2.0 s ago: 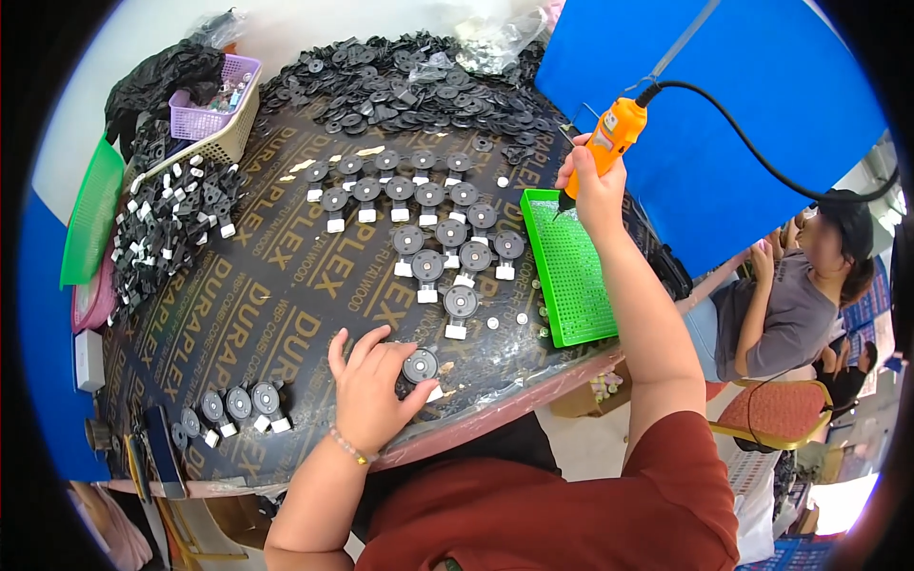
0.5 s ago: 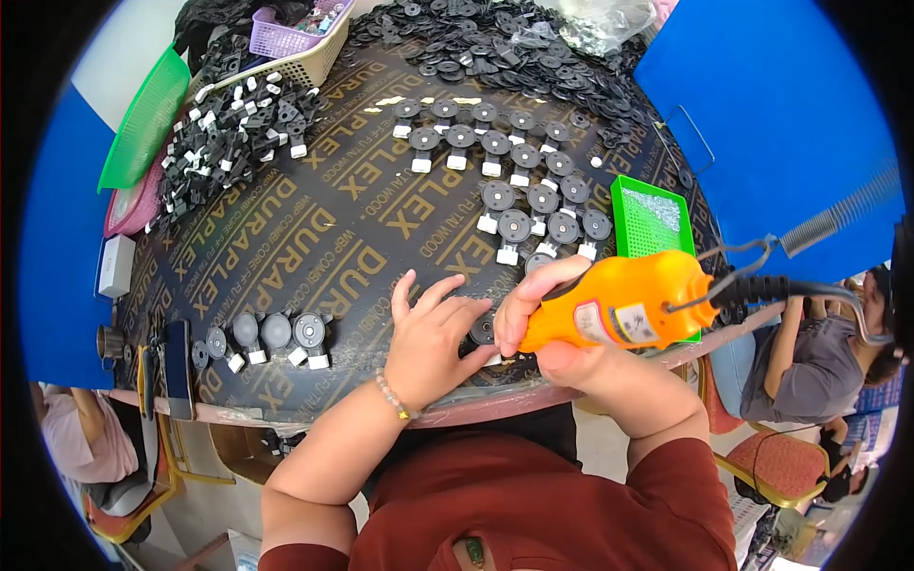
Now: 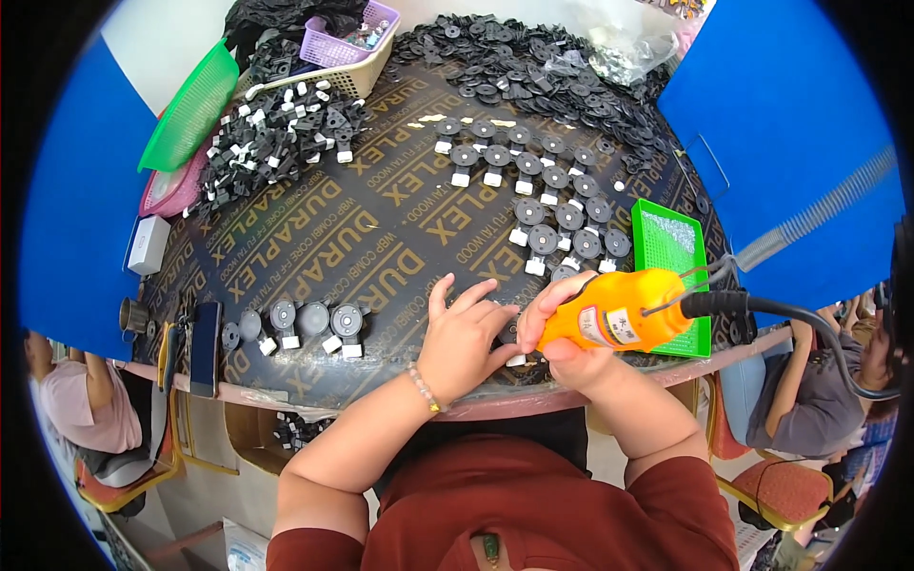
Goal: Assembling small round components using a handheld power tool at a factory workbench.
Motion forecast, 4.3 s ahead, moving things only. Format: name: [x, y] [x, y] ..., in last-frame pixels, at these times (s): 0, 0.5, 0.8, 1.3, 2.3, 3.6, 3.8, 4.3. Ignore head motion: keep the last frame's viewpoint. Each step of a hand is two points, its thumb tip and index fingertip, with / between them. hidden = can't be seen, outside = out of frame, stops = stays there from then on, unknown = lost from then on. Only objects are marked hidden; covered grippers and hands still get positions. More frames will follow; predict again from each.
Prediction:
orange electric screwdriver: [614, 313] [723, 267] [716, 256] [727, 179] [748, 242] [669, 238] [721, 180] [724, 191]
black round component with white tab: [510, 333] [377, 317] stops
black round component with white tab: [448, 128] [448, 128] [446, 128] [465, 185] [507, 329] stops
left hand: [513, 348]/[514, 314] [366, 284]/[360, 237] [430, 142]/[432, 127] [453, 203]/[468, 161] [508, 350]/[502, 313] stops
right hand: [535, 360]/[544, 305] [720, 296]/[689, 231] [699, 282]/[676, 226] [702, 175]/[703, 169] [734, 257]/[705, 208] [638, 273]/[605, 212] [695, 176]/[697, 171] [700, 181]/[705, 180]

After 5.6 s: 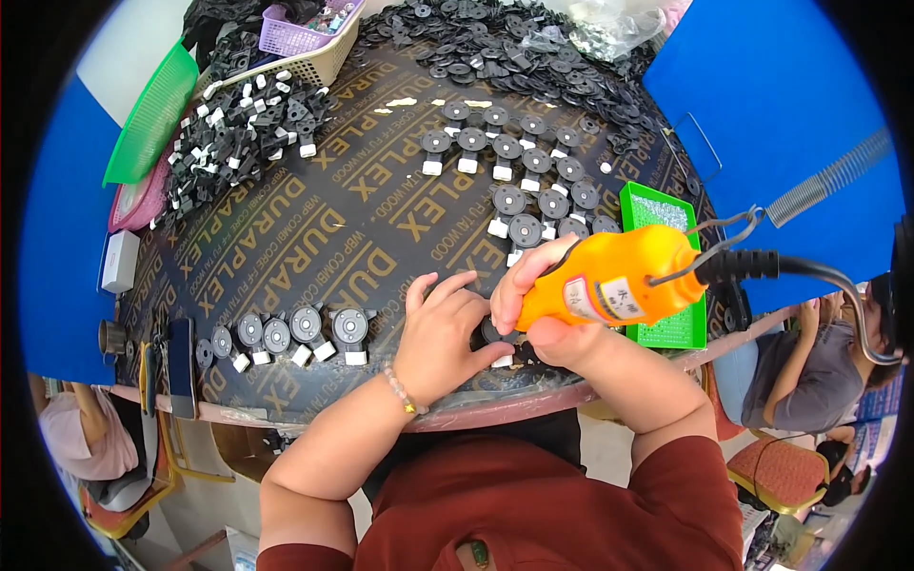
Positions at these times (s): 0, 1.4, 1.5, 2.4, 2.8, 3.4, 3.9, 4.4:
orange electric screwdriver: [607, 283] [736, 191] [737, 190] [637, 312] [601, 322] [710, 329] stops
black round component with white tab: [496, 330] [494, 330] [495, 329] [499, 332] [502, 334] [331, 378] hidden hidden
left hand: [504, 348]/[494, 314] [500, 351]/[493, 311] [500, 352]/[494, 310] [502, 349]/[501, 311] [507, 349]/[501, 315] [346, 393]/[320, 359] [272, 327]/[250, 296] [209, 464]/[202, 434]
right hand: [534, 342]/[522, 274] [706, 182]/[709, 178] [707, 182]/[711, 178] [571, 374]/[543, 285] [528, 381]/[530, 308] [598, 544]/[760, 525] [291, 376]/[273, 309] [250, 472]/[215, 450]

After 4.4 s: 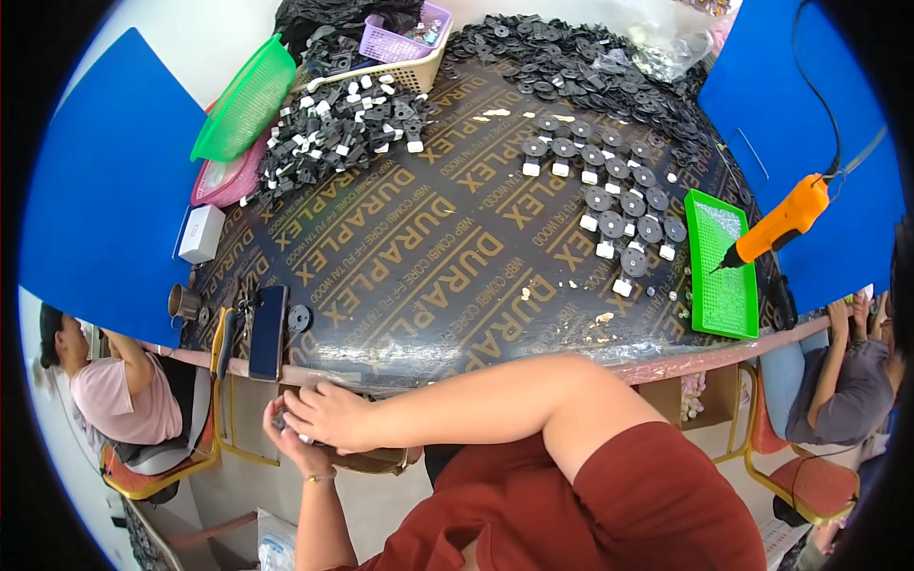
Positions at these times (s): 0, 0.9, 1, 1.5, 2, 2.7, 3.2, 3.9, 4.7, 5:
orange electric screwdriver: [778, 224] [771, 270] [787, 269] [766, 201] [741, 183] [777, 233] [702, 248] [682, 251] [743, 192] [757, 196]
black round component with white tab: [634, 263] [632, 264] [625, 269] [580, 297] [577, 299] [582, 300] [588, 301] stops
left hand: [278, 429]/[274, 402] [630, 280]/[635, 261] [623, 286]/[626, 269] [578, 317]/[586, 281] [579, 322]/[579, 280] [584, 321]/[582, 282] [588, 321]/[588, 282] stops
right hand: [324, 440]/[291, 414] [773, 284]/[761, 252] [793, 275]/[779, 241] [757, 191]/[764, 171] [738, 164]/[733, 170] [798, 212]/[761, 194] [685, 256]/[657, 219] [661, 257]/[637, 229] [740, 173]/[734, 178] [752, 174]/[746, 177]

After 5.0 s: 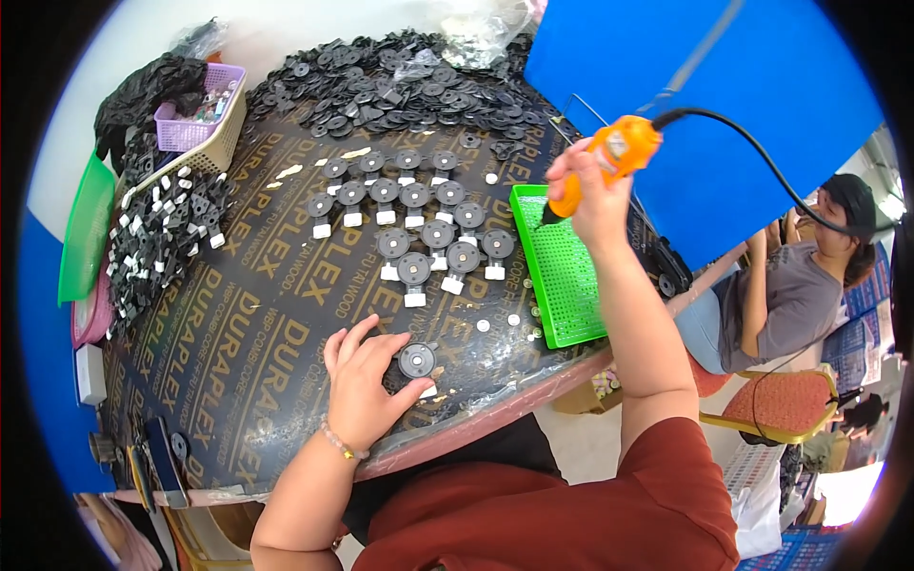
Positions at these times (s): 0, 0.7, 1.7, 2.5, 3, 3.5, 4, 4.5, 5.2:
orange electric screwdriver: [604, 164] [485, 279] [472, 300] [585, 151] [587, 248] [505, 308] [476, 337] [621, 165] [585, 149]
black round component with white tab: [416, 361] [421, 364] [421, 364] [418, 361] [417, 362] [421, 363] [412, 365] [355, 364] [281, 359]
black round component with white tab: [393, 243] [393, 243] [393, 243] [393, 243] [393, 243] [393, 243] [393, 243] [393, 243] [353, 288]
left hand: [425, 383]/[406, 341] [431, 384]/[412, 347] [431, 381]/[414, 345] [427, 381]/[407, 348] [427, 382]/[408, 347] [430, 383]/[415, 344] [427, 377]/[413, 346] [316, 307]/[312, 276] [352, 304]/[358, 279]
right hand: [576, 151]/[572, 154] [424, 335]/[420, 280] [412, 354]/[407, 306] [559, 137]/[558, 147] [583, 248]/[519, 240] [433, 374]/[434, 319] [424, 407]/[407, 338] [592, 154]/[586, 158] [554, 142]/[551, 149]

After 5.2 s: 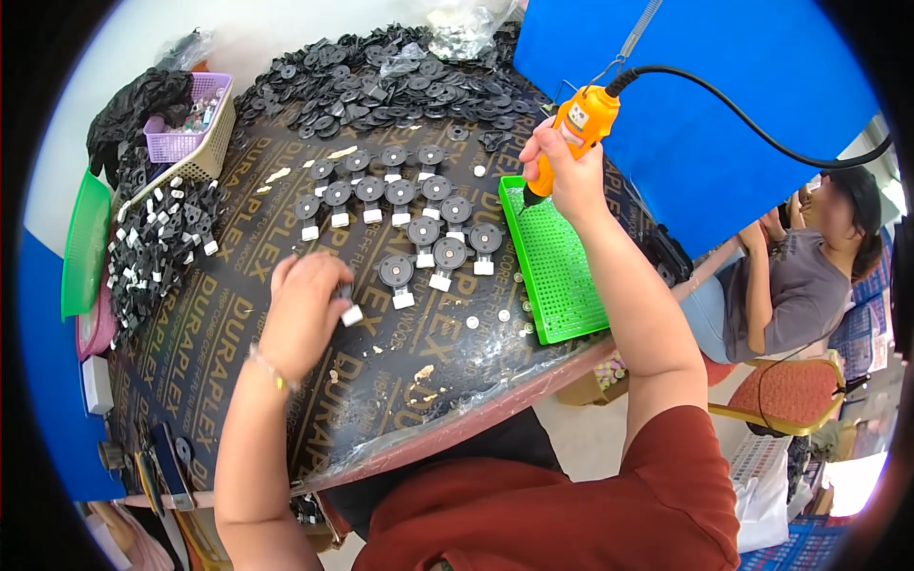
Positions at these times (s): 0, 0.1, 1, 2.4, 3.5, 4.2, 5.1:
orange electric screwdriver: [573, 136] [576, 139] [610, 165] [421, 279] [592, 134] [425, 299] [585, 128]
black round component with white tab: [340, 290] [361, 331] [384, 358] [385, 359] [391, 361] stops
left hand: [342, 305]/[345, 280] [357, 342]/[365, 316] [403, 377]/[382, 337] [405, 375]/[386, 339] [402, 381]/[385, 345] [414, 380]/[394, 344] [413, 377]/[389, 345]
right hand: [540, 130]/[537, 138] [544, 131]/[543, 142] [628, 147]/[578, 136] [361, 345]/[368, 295] [563, 120]/[563, 126] [391, 352]/[374, 298] [553, 116]/[554, 123]

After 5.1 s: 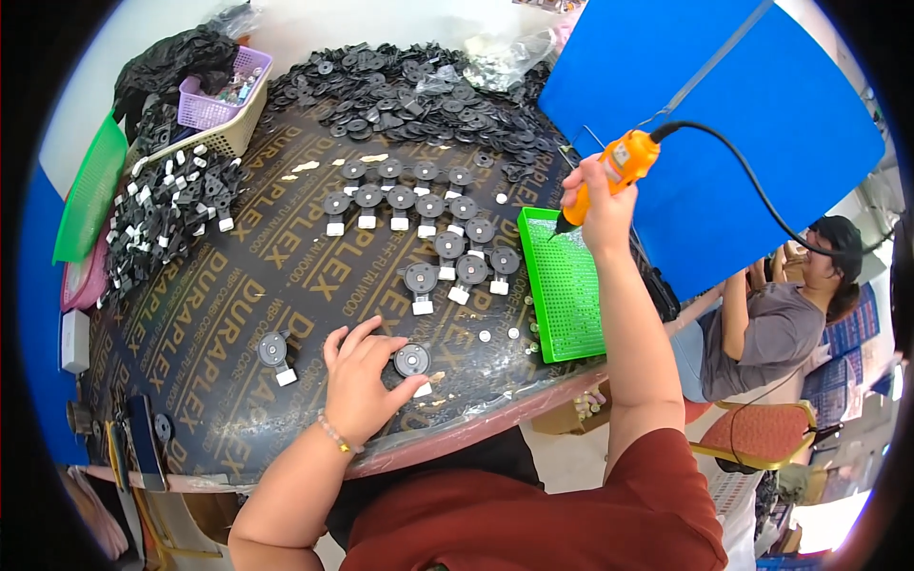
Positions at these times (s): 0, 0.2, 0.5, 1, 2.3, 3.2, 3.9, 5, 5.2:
orange electric screwdriver: [611, 174] [602, 182] [601, 181] [637, 207] [587, 316] [637, 195] [597, 178] [513, 303] [498, 291]
black round component with white tab: [411, 361] [411, 360] [410, 360] [410, 361] [312, 363] hidden [237, 365] stops
black round component with white tab: [336, 203] [336, 203] [336, 203] [336, 203] [336, 203] [339, 257] [406, 359] [418, 362] [421, 361]
left hand: [421, 381]/[403, 348] [419, 381]/[403, 346] [418, 381]/[402, 346] [419, 382]/[404, 345] [329, 378]/[316, 342] [340, 277]/[341, 242] [410, 385]/[402, 341] [423, 383]/[413, 347] [428, 381]/[418, 346]
right hand: [587, 160]/[584, 166] [582, 171]/[577, 173] [580, 168]/[576, 172] [637, 198]/[604, 190] [613, 343]/[552, 288] [616, 184]/[610, 188] [571, 168]/[568, 174] [459, 351]/[441, 302] [438, 343]/[430, 301]

